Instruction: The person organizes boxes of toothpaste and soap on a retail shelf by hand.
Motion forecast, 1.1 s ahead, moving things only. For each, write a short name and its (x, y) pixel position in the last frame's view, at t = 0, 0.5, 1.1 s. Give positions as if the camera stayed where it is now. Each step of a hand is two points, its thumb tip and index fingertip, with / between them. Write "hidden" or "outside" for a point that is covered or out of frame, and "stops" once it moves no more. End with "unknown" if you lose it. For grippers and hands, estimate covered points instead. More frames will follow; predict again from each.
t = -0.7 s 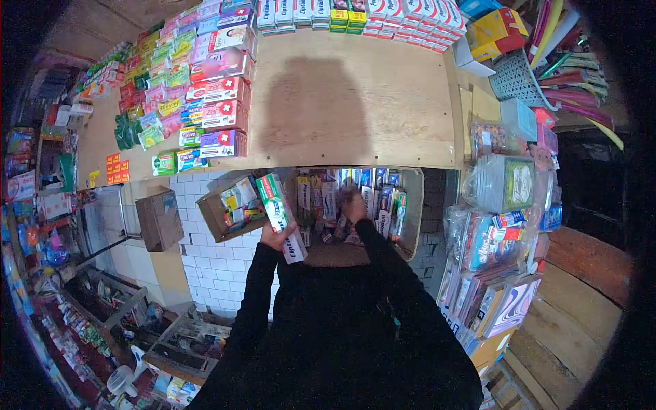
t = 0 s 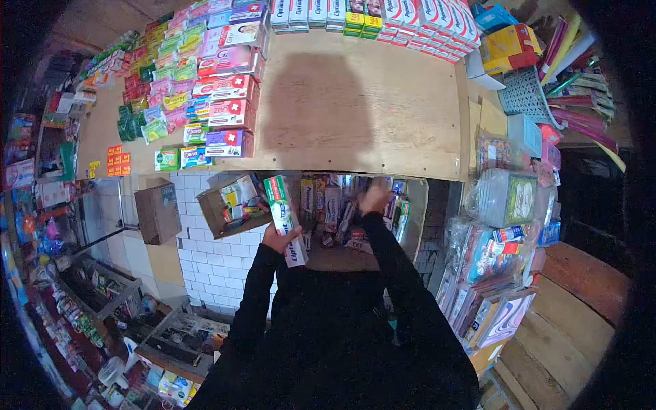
blue-purple toothpaste box: hidden (378, 192) (394, 230)
right hand: (361, 188)/(379, 177) (367, 199)/(390, 186) (416, 211)/(412, 206)

